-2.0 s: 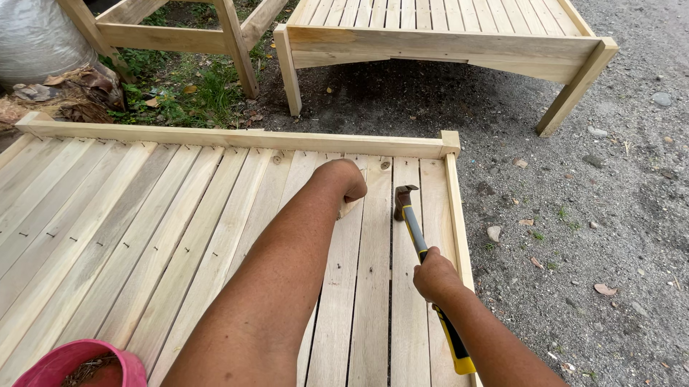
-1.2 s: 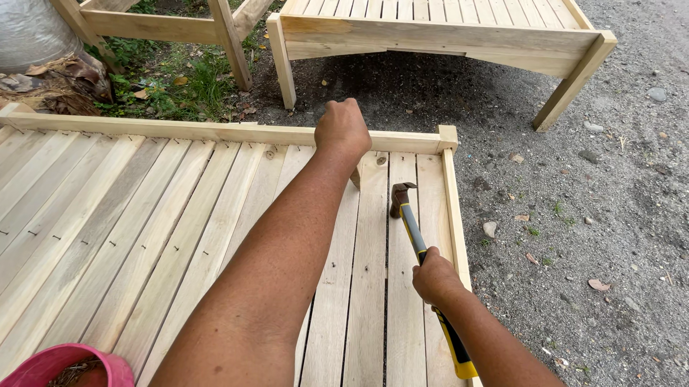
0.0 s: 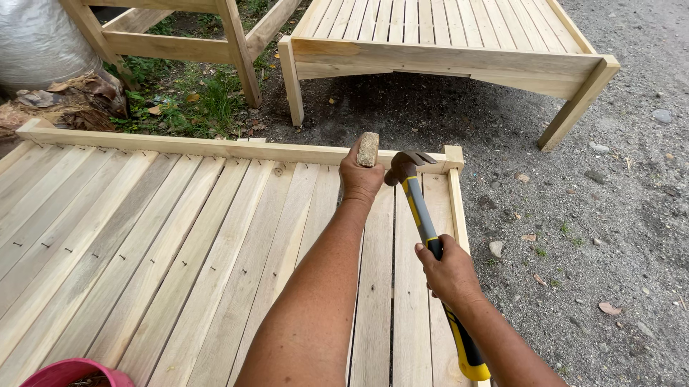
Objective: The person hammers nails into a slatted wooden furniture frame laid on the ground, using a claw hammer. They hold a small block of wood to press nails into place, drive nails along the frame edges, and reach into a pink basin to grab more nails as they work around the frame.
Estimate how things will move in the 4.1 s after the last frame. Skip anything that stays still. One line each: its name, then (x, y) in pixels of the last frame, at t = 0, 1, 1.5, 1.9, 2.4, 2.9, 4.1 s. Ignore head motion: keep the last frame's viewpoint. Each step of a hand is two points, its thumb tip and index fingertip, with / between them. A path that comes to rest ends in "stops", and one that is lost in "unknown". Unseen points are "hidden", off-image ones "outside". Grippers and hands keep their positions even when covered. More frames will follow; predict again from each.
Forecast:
claw hammer with yellow, gray and black handle: (430, 239) (422, 230) (421, 244) (426, 253) (435, 253) (441, 250) (438, 265)
tapered wooden wedge block: (364, 163) (357, 196) (351, 203) (352, 209) (353, 204) (362, 202) (356, 222)
left hand: (374, 164)/(363, 135) (368, 200)/(358, 173) (362, 211)/(352, 186) (360, 200)/(351, 181) (362, 203)/(353, 187) (370, 205)/(363, 185) (370, 202)/(358, 182)
right hand: (415, 245)/(430, 253) (404, 237)/(417, 245) (400, 249)/(414, 255) (411, 267)/(427, 273) (416, 266)/(432, 271) (422, 266)/(435, 270) (422, 280)/(434, 282)

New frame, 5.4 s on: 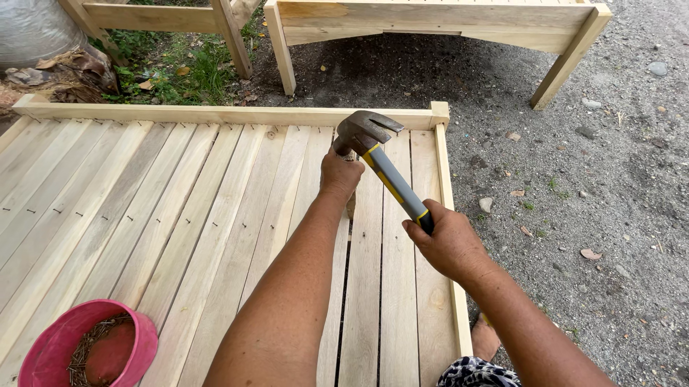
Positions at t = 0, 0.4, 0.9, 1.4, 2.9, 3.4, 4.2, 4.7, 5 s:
claw hammer with yellow, gray and black handle: (419, 213) (422, 216) (421, 220) (431, 245) (399, 283) (398, 285) (392, 290) (398, 269) (397, 283)
tapered wooden wedge block: (349, 185) (350, 187) (346, 171) (343, 169) (349, 166) stops
right hand: (404, 225)/(417, 227) (407, 228)/(419, 228) (402, 229)/(413, 235) (420, 256)/(436, 261) (388, 293)/(401, 298) (386, 293)/(401, 299) (384, 298)/(398, 296) (387, 277)/(397, 283) (385, 291)/(400, 297)

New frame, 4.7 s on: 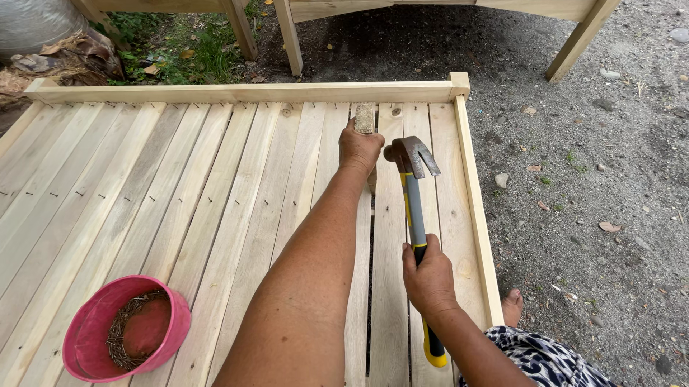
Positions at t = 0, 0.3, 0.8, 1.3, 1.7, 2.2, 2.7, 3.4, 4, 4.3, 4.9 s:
claw hammer with yellow, gray and black handle: (419, 244) (417, 258) (410, 272) (415, 270) (426, 219) (423, 249) (410, 261) (409, 251) (410, 254) (408, 248) (408, 245)
tapered wooden wedge block: (367, 142) (368, 142) (367, 141) (367, 140) (368, 140) (367, 139) (367, 142) (394, 145) (369, 137) (364, 142) (370, 139)
left hand: (377, 141)/(371, 129) (378, 139)/(372, 126) (376, 138)/(370, 125) (376, 135)/(371, 125) (378, 138)/(371, 125) (375, 137)/(368, 127) (375, 139)/(363, 116) (398, 150)/(385, 120) (382, 142)/(370, 115) (376, 134)/(365, 109) (382, 145)/(374, 117)
right hand: (408, 251)/(417, 258) (406, 266)/(420, 272) (402, 277)/(416, 279) (403, 272)/(420, 269) (411, 224)/(424, 238) (413, 258)/(424, 269) (401, 271)/(414, 278) (400, 261)/(412, 271) (400, 264)/(413, 271) (398, 256)/(410, 264) (396, 254)/(407, 261)

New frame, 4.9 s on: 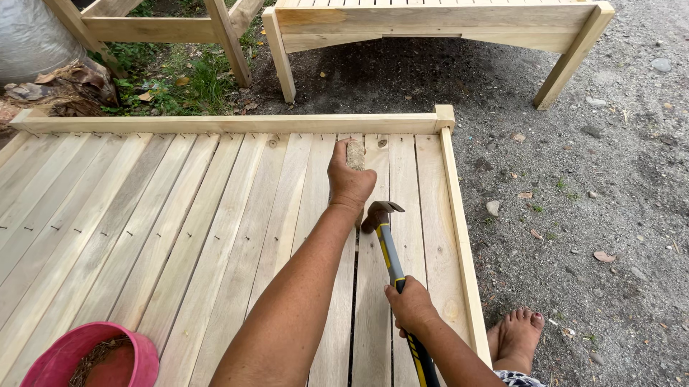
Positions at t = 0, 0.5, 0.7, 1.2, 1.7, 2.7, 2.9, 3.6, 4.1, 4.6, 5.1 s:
claw hammer with yellow, gray and black handle: (397, 277) (398, 278) (396, 273) (411, 290) (399, 283) (398, 283) (397, 284) (396, 291) (404, 282) (398, 286) (401, 280)
tapered wooden wedge block: (356, 170) (352, 172) (395, 155) (347, 175) (357, 169) (356, 202) (308, 161) (322, 177) (332, 172) (326, 173) (313, 170)
left hand: (368, 176)/(360, 148) (359, 156)/(351, 134) (400, 161)/(392, 134) (358, 164)/(347, 135) (369, 159)/(363, 126) (370, 204)/(362, 174) (321, 166)/(305, 133) (330, 174)/(316, 141) (342, 175)/(335, 138) (334, 168)/(325, 134) (323, 167)/(311, 133)
right hand: (385, 287)/(396, 295) (388, 287)/(401, 291) (386, 282)/(396, 290) (396, 289)/(403, 306) (385, 286)/(394, 298) (383, 284)/(391, 298) (384, 288)/(390, 300) (381, 299)/(390, 308) (389, 290)/(395, 298) (383, 295)/(390, 301) (395, 295)/(406, 296)

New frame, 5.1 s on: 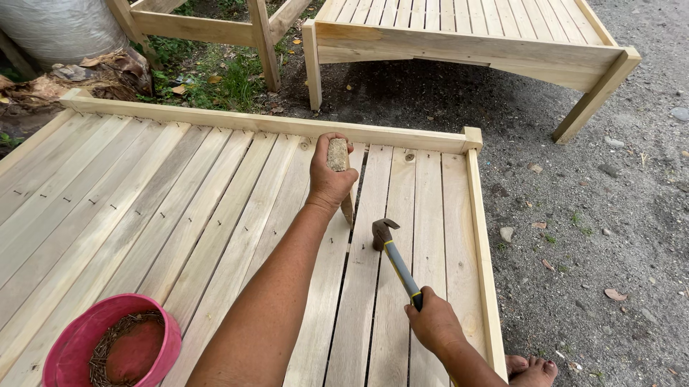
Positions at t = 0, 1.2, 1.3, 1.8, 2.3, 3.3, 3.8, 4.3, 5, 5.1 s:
claw hammer with yellow, gray and black handle: (415, 292) (410, 297) (410, 295) (414, 291) (413, 300) (412, 265) (410, 274) (399, 292) stops
tapered wooden wedge block: (342, 175) (365, 194) (363, 194) (351, 188) (349, 190) (347, 188) (349, 189) (357, 192) (324, 168) (325, 169)
left hand: (353, 173)/(346, 140) (377, 205)/(380, 166) (376, 202)/(378, 163) (363, 199)/(363, 158) (360, 194)/(359, 154) (357, 194)/(357, 153) (360, 195)/(358, 155) (371, 195)/(370, 160) (336, 175)/(336, 142) (335, 174)/(335, 140)
right hand: (407, 306)/(417, 309) (402, 309)/(414, 312) (400, 305)/(414, 307) (406, 303)/(418, 305) (402, 307)/(414, 312) (398, 271)/(409, 279) (400, 282)/(410, 290) (393, 304)/(404, 308) stops

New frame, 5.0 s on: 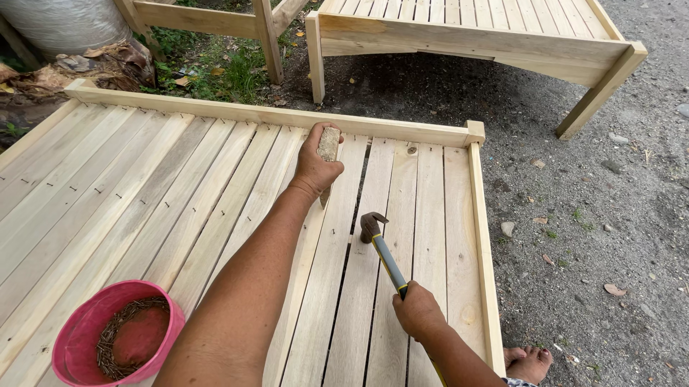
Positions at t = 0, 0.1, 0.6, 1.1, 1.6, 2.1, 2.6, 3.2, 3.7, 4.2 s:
claw hammer with yellow, gray and black handle: (401, 286) (402, 286) (403, 286) (395, 281) (392, 279) (391, 201) (381, 207) (383, 198) (388, 211) (389, 217)
right hand: (395, 297)/(406, 303) (395, 298)/(406, 304) (396, 297)/(406, 302) (389, 293)/(401, 297) (386, 291)/(397, 295) (374, 210)/(386, 217) (363, 216)/(378, 224) (363, 205)/(377, 213) (371, 221)/(386, 229) (375, 232)/(387, 235)

